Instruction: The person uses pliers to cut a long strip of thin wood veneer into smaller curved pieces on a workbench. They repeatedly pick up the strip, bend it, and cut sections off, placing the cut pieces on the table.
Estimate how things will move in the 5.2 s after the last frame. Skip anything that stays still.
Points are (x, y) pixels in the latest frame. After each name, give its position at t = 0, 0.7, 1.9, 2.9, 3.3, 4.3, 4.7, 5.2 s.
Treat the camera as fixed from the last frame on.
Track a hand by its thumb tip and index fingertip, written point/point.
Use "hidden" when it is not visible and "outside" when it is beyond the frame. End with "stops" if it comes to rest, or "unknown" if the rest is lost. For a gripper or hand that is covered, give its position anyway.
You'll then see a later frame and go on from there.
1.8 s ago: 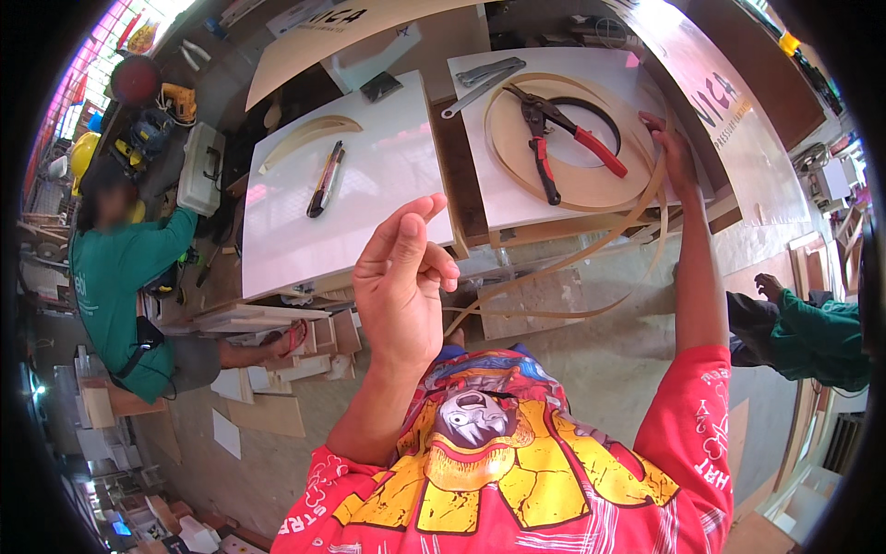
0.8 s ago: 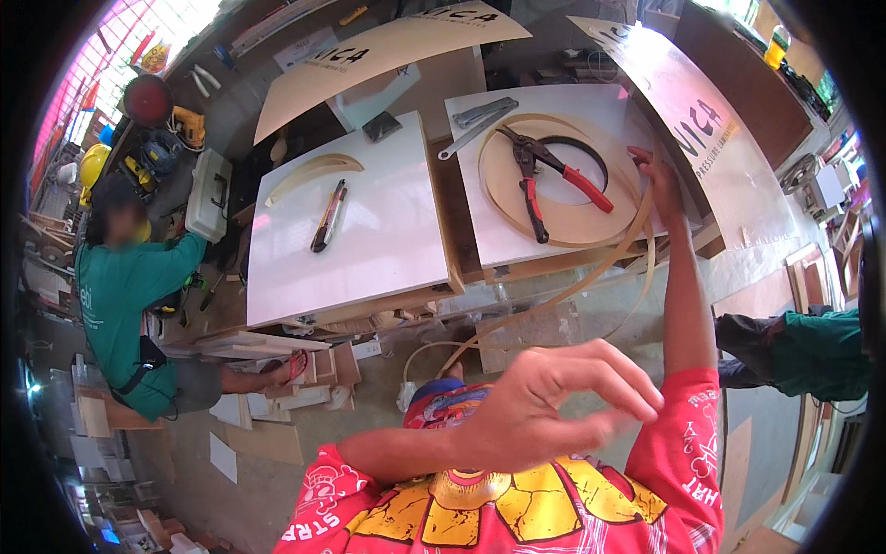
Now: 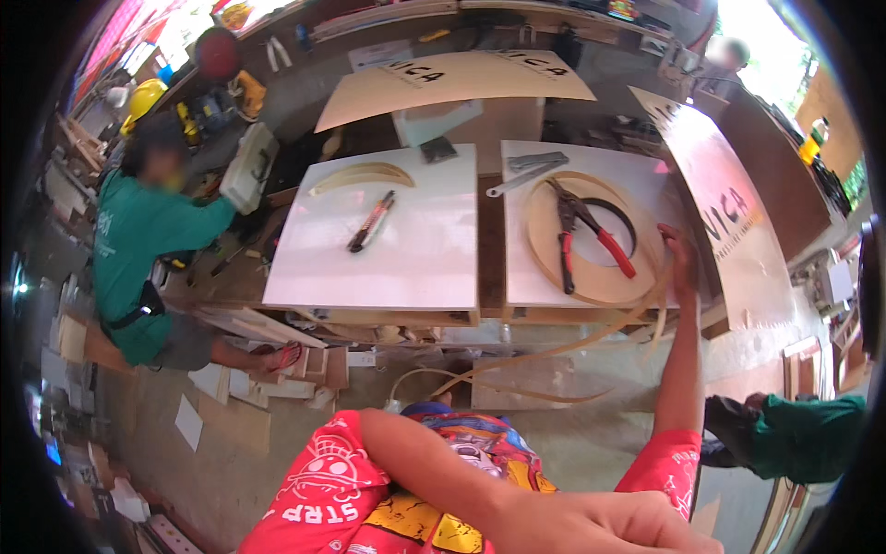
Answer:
right hand: (671, 243)/(660, 226) (673, 240)/(661, 223) (674, 243)/(663, 224) (672, 243)/(662, 225) (670, 243)/(662, 224) (658, 247)/(654, 225) (656, 262)/(659, 238) (655, 268)/(659, 242)

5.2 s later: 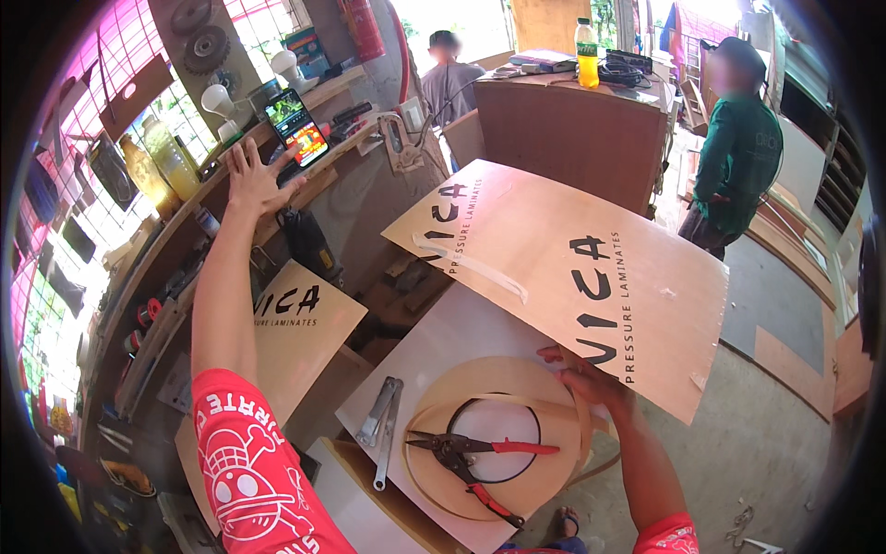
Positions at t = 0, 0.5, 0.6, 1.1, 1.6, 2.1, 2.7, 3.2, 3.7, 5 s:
left hand: (301, 180)/(294, 147) (299, 172)/(288, 140) (300, 173)/(289, 141) (293, 168)/(281, 136) (295, 186)/(280, 124) (292, 185)/(279, 119) (292, 186)/(283, 120) stops

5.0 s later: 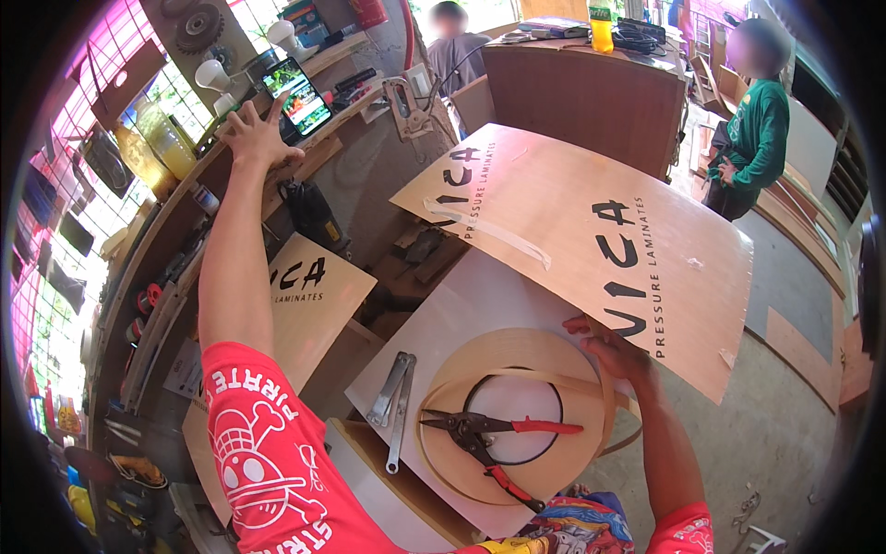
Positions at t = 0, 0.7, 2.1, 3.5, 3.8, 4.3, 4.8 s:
left hand: (294, 156)/(285, 92) (295, 157)/(286, 90) (295, 155)/(287, 94) (292, 157)/(288, 95) (292, 156)/(289, 88) (297, 152)/(273, 83) (240, 159)/(228, 160)
right hand: (588, 349)/(570, 324) (589, 349)/(569, 326) (590, 349)/(572, 325) (591, 350)/(570, 325) (591, 349)/(570, 326) (583, 343)/(568, 323) (570, 331)/(562, 311)

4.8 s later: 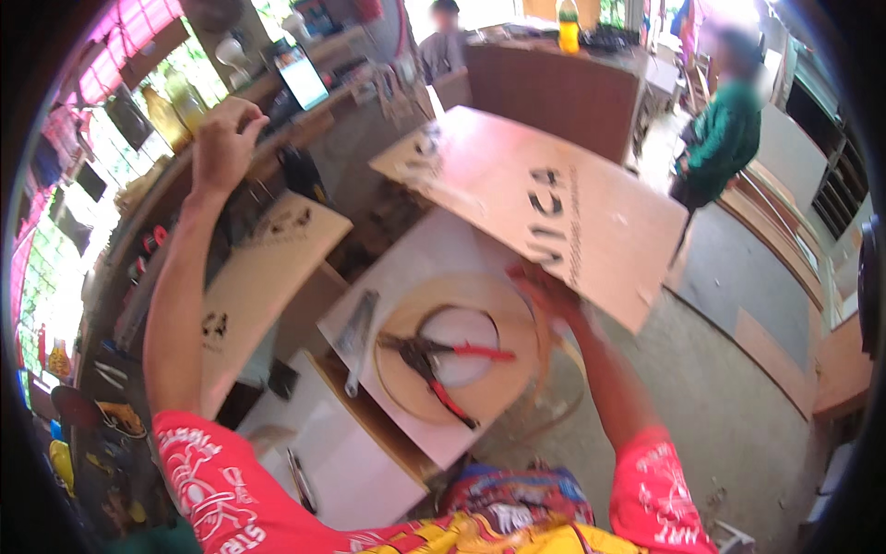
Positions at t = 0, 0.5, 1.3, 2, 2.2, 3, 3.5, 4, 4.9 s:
red-handled pliers: (432, 363) (432, 363) (432, 363) (432, 363) (432, 363) (432, 363) (432, 363) (432, 363) outside
long thin wood veneer strip: (544, 339) (533, 343) outside (345, 533) (356, 529) (367, 511) (421, 510) (450, 520) (433, 522)
left hand: (261, 121)/(252, 121) (436, 544)/(411, 527) outside outside outside outside (431, 518)/(424, 512) (440, 541)/(442, 546) (425, 546)/(430, 549)
right hand: (517, 286)/(511, 270) (541, 374)/(530, 370) (477, 525)/(459, 512) (405, 491)/(393, 481) (418, 492)/(416, 473) (432, 455)/(435, 446) (434, 519)/(429, 505) (425, 411)/(449, 347) outside/(510, 548)

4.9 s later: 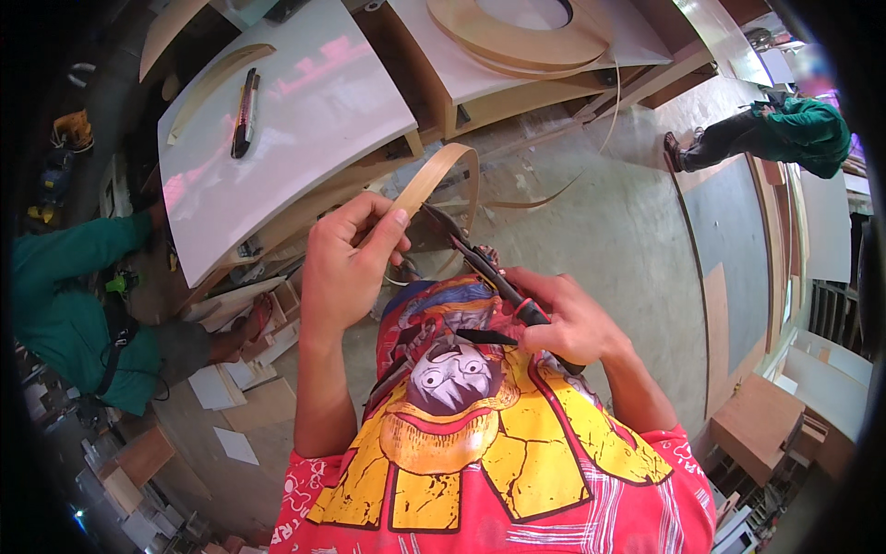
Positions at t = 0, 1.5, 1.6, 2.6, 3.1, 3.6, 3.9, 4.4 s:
red-handled pliers: (498, 281) (482, 301) (482, 299) (545, 289) (365, 71) (348, 74) stops
long thin wood veneer strip: (432, 172) (431, 197) (431, 196) (413, 197) (452, 278) (376, 319) (404, 217) (407, 202)
left hand: (402, 210)/(403, 226) (405, 241)/(412, 238) (405, 255)/(425, 232) (378, 245)/(400, 220) (404, 325)/(429, 304) (359, 335)/(373, 328) (325, 232)/(295, 191) (372, 199)/(336, 155)
right hand: (527, 337)/(501, 279) (509, 352)/(499, 298) (510, 349)/(504, 301) (558, 346)/(550, 282) (361, 109)/(383, 51) (373, 289)/(360, 259) (445, 271)/(430, 252) (442, 232)/(437, 189)

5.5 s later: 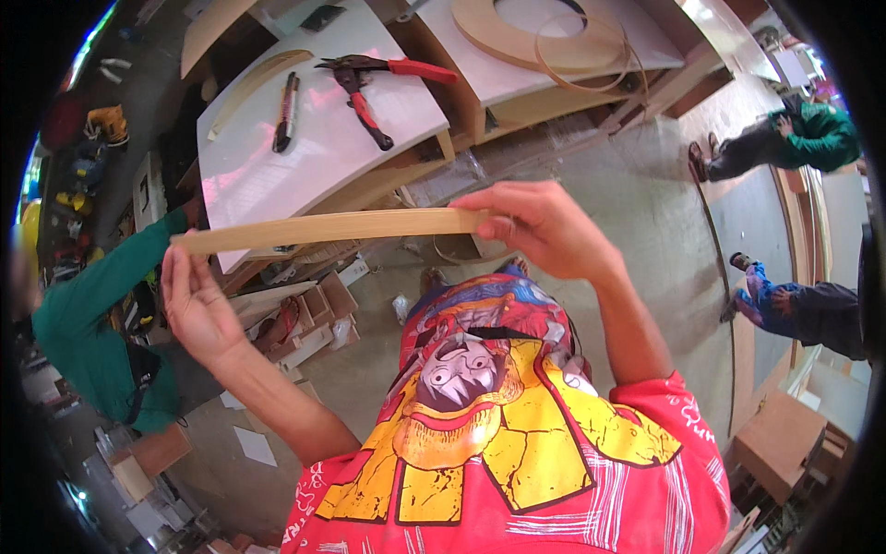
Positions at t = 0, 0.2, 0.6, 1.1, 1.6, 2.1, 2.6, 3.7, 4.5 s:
red-handled pliers: (367, 83) (367, 83) (367, 83) (367, 83) (367, 83) (367, 83) (367, 83) (510, 273) (503, 268)
long thin wood veneer strip: (332, 226) (343, 238) (356, 250) (455, 220) (443, 199) (411, 194) (386, 182) (447, 210) (435, 207)
left hand: (178, 257)/(177, 245) (171, 287)/(172, 277) (195, 300)/(196, 291) (384, 268)/(400, 264) (443, 248)/(483, 258) (449, 245)/(465, 253) (441, 241)/(456, 242) (442, 244)/(449, 247) (449, 245)/(456, 248)
right hand: (481, 230)/(460, 206) (500, 218)/(483, 207) (504, 223)/(491, 217) (459, 332)/(455, 325) (475, 310)/(474, 306) (479, 312)/(471, 306) (449, 297)/(423, 265) (533, 307)/(520, 277) (527, 300)/(507, 277)

